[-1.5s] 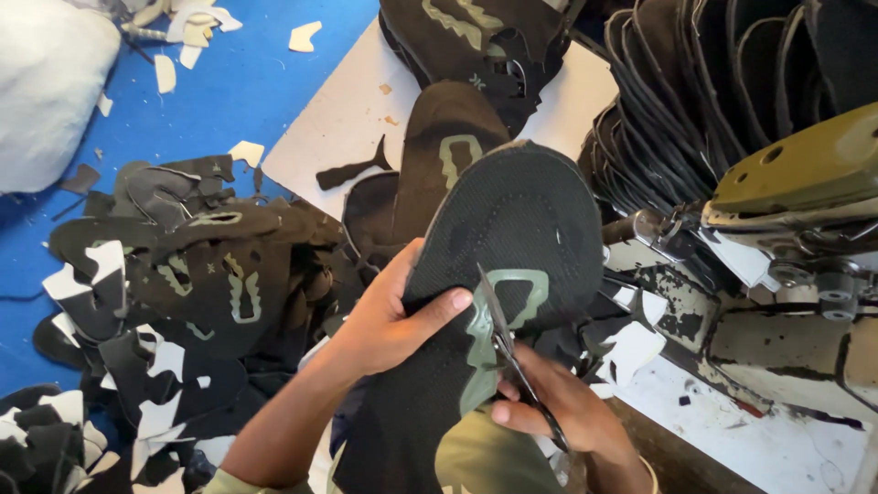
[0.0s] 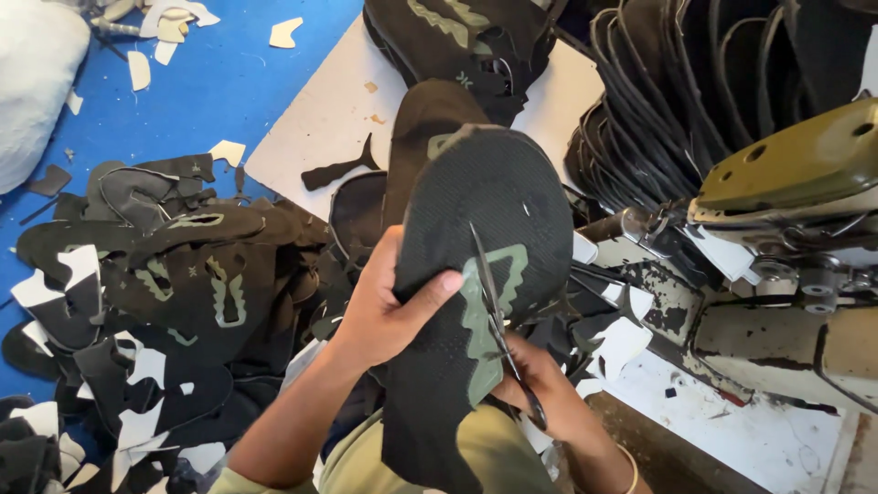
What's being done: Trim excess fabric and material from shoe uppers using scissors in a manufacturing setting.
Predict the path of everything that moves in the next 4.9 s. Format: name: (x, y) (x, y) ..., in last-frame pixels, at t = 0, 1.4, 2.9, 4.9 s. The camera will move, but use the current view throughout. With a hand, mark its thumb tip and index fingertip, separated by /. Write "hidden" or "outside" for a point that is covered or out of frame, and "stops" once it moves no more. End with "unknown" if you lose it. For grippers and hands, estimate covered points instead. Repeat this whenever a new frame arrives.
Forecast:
metal scissors with black handles: (505, 343) (504, 315) (509, 320) hidden
black shoe upper with green trim: (473, 288) (501, 297) (538, 295) (472, 251)
left hand: (453, 282)/(444, 248) (448, 316)/(456, 277) (464, 319)/(468, 285) (459, 274)/(461, 247)
right hand: (489, 380)/(474, 346) (505, 385)/(477, 316) (494, 406)/(483, 344) unknown

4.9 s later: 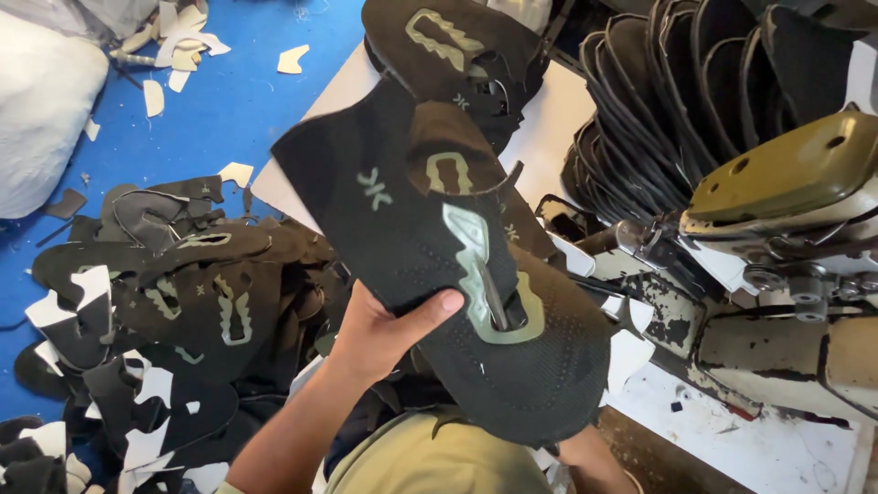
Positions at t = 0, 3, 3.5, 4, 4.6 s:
black shoe upper with green trim: (466, 281) (491, 329) (471, 346) (456, 348) (454, 344)
left hand: (455, 304)/(456, 277) (465, 314)/(464, 306) (438, 300)/(437, 286) (424, 307)/(427, 299) (417, 307)/(422, 304)

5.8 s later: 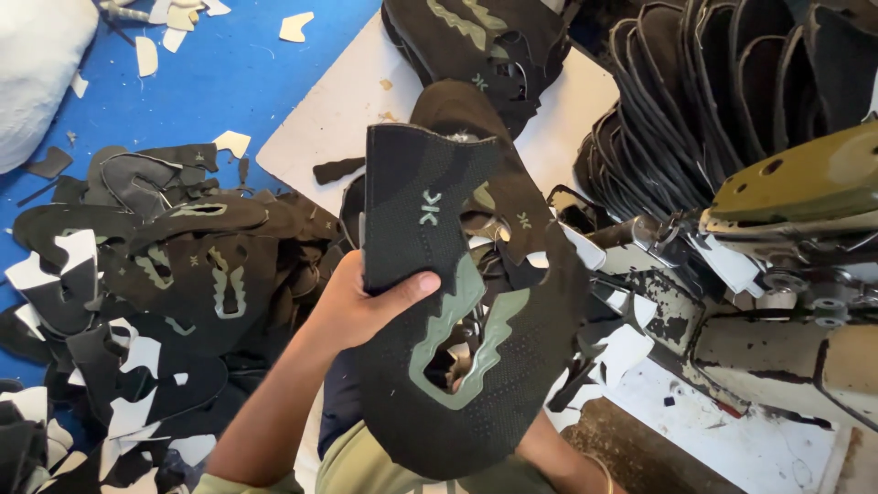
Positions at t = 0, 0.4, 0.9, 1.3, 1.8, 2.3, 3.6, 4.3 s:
metal scissors with black handles: (479, 327) (459, 296) (492, 344) (551, 328) (551, 330) (547, 353) (506, 316) (513, 307)
black shoe upper with green trim: (460, 316) (390, 306) (213, 279) stops
black shoe upper with green trim: (501, 185) (501, 185) (501, 185) (523, 185) hidden (576, 210) (506, 219) (510, 216)
left hand: (431, 284)/(436, 271) (330, 287)/(311, 259) (154, 286)/(82, 284) (447, 199)/(402, 142) (431, 207)/(424, 171) (439, 252)/(439, 227) (466, 295)/(461, 268) (459, 282)/(457, 254)
right hand: (471, 375)/(461, 364) (477, 373)/(469, 363) (492, 384)/(486, 388) (565, 351)/(524, 370) (538, 374)/(525, 384) (587, 408)/(530, 421) (492, 398)/(482, 344) (491, 389)/(488, 359)

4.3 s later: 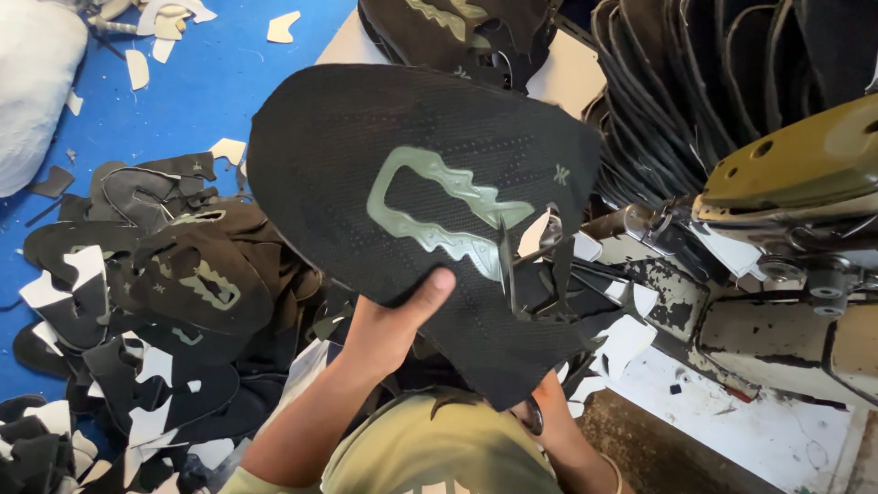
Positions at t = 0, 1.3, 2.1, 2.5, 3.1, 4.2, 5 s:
metal scissors with black handles: (513, 302) (503, 337) (503, 343) (506, 341) (504, 345) (514, 338) (506, 345)
black shoe upper with green trim: (432, 217) (452, 242) (445, 254) (457, 272) (458, 281) (477, 287) (465, 302)
left hand: (446, 281)/(445, 252) (416, 262)/(421, 235) (421, 262)/(410, 204) (434, 279)/(432, 226) (442, 296)/(445, 240) (455, 299)/(453, 263) (451, 299)/(456, 243)
right hand: (493, 386)/(490, 355) (492, 385)/(487, 372) (491, 396)/(498, 393) (490, 399)/(498, 391) (490, 402)/(493, 392) (489, 390)/(469, 365) (493, 403)/(483, 378)

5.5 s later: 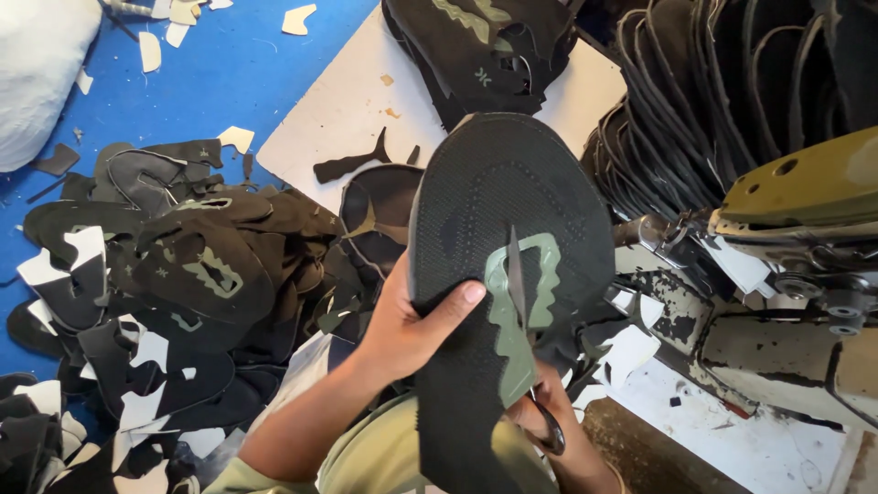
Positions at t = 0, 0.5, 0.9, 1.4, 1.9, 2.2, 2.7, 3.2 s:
metal scissors with black handles: (521, 322) (524, 318) (520, 338) (525, 330) (530, 282) (529, 296) (527, 284) (534, 279)
black shoe upper with green trim: (508, 288) (513, 297) (505, 301) (511, 301) (525, 278) (537, 279) (541, 288) (540, 295)
left hand: (474, 293)/(474, 251) (475, 296)/(464, 243) (468, 293)/(462, 236) (466, 290)/(473, 246) (476, 277)/(480, 223) (466, 271)/(474, 196) (469, 309)/(477, 273) (484, 318)/(480, 266)
right hand: (504, 403)/(486, 377) (504, 396)/(478, 342) (505, 398)/(482, 358) (514, 389)/(491, 343) (534, 352)/(499, 281) (535, 365)/(509, 293) (504, 369)/(470, 359) (490, 368)/(487, 359)

